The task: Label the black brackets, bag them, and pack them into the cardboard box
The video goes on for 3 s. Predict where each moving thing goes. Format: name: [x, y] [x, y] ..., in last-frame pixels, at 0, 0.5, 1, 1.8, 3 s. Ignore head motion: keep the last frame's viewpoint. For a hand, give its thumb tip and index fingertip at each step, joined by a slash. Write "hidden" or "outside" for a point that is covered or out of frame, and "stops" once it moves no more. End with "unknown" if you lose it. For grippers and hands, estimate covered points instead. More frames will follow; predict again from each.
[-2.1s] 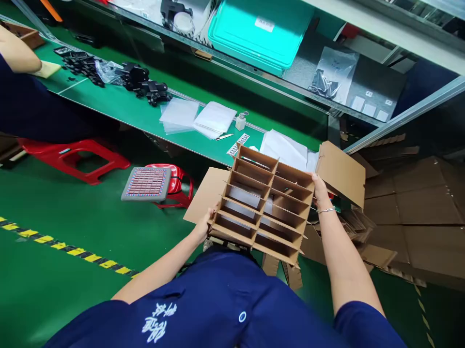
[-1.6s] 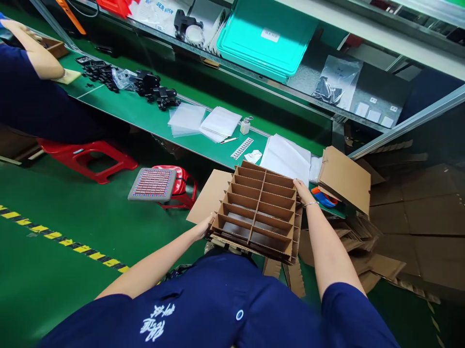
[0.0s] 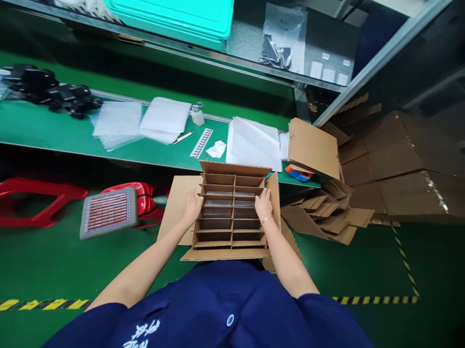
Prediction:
left hand: [203, 198]/[200, 189] [212, 200]/[210, 188] [202, 208]/[198, 196] [209, 205]/[206, 195] [210, 240]/[217, 227]
right hand: [257, 196]/[264, 188] [244, 190]/[251, 180] [251, 192]/[260, 184] [248, 189]/[256, 183] [230, 228]/[229, 214]

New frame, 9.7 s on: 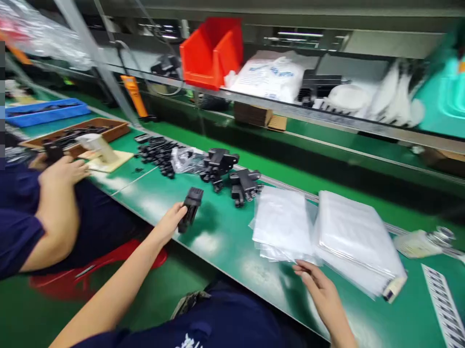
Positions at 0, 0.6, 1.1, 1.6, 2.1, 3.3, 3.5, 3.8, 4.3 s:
black bracket with knob: hidden [299, 246] [308, 243] [301, 238] [294, 237] [302, 244] [299, 241] stops
right hand: [299, 268]/[294, 259] [316, 260]/[310, 249] [324, 267]/[328, 255] [333, 245]/[322, 251] [327, 250]/[319, 249] [326, 264]/[326, 247] [332, 267]/[330, 255] [338, 251]/[328, 253] [338, 256]/[326, 251]

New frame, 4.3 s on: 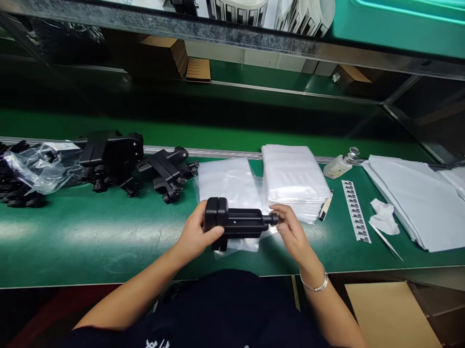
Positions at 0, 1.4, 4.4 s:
black bracket with knob: [236, 220] [237, 209] [224, 228]
left hand: [225, 226]/[221, 209] [214, 197]/[221, 197] [212, 248]/[211, 219]
right hand: [275, 218]/[267, 214] [261, 207]/[258, 208] [257, 214]/[252, 211]

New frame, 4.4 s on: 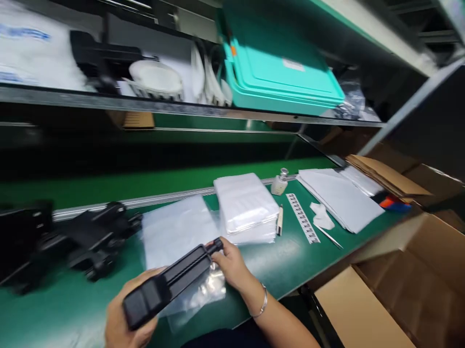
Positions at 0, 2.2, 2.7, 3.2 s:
black bracket with knob: [171, 283] [184, 275] [175, 273] [179, 273]
left hand: [154, 316]/[156, 278] [161, 323]/[161, 277] [129, 290]/[155, 255] [152, 325]/[161, 274]

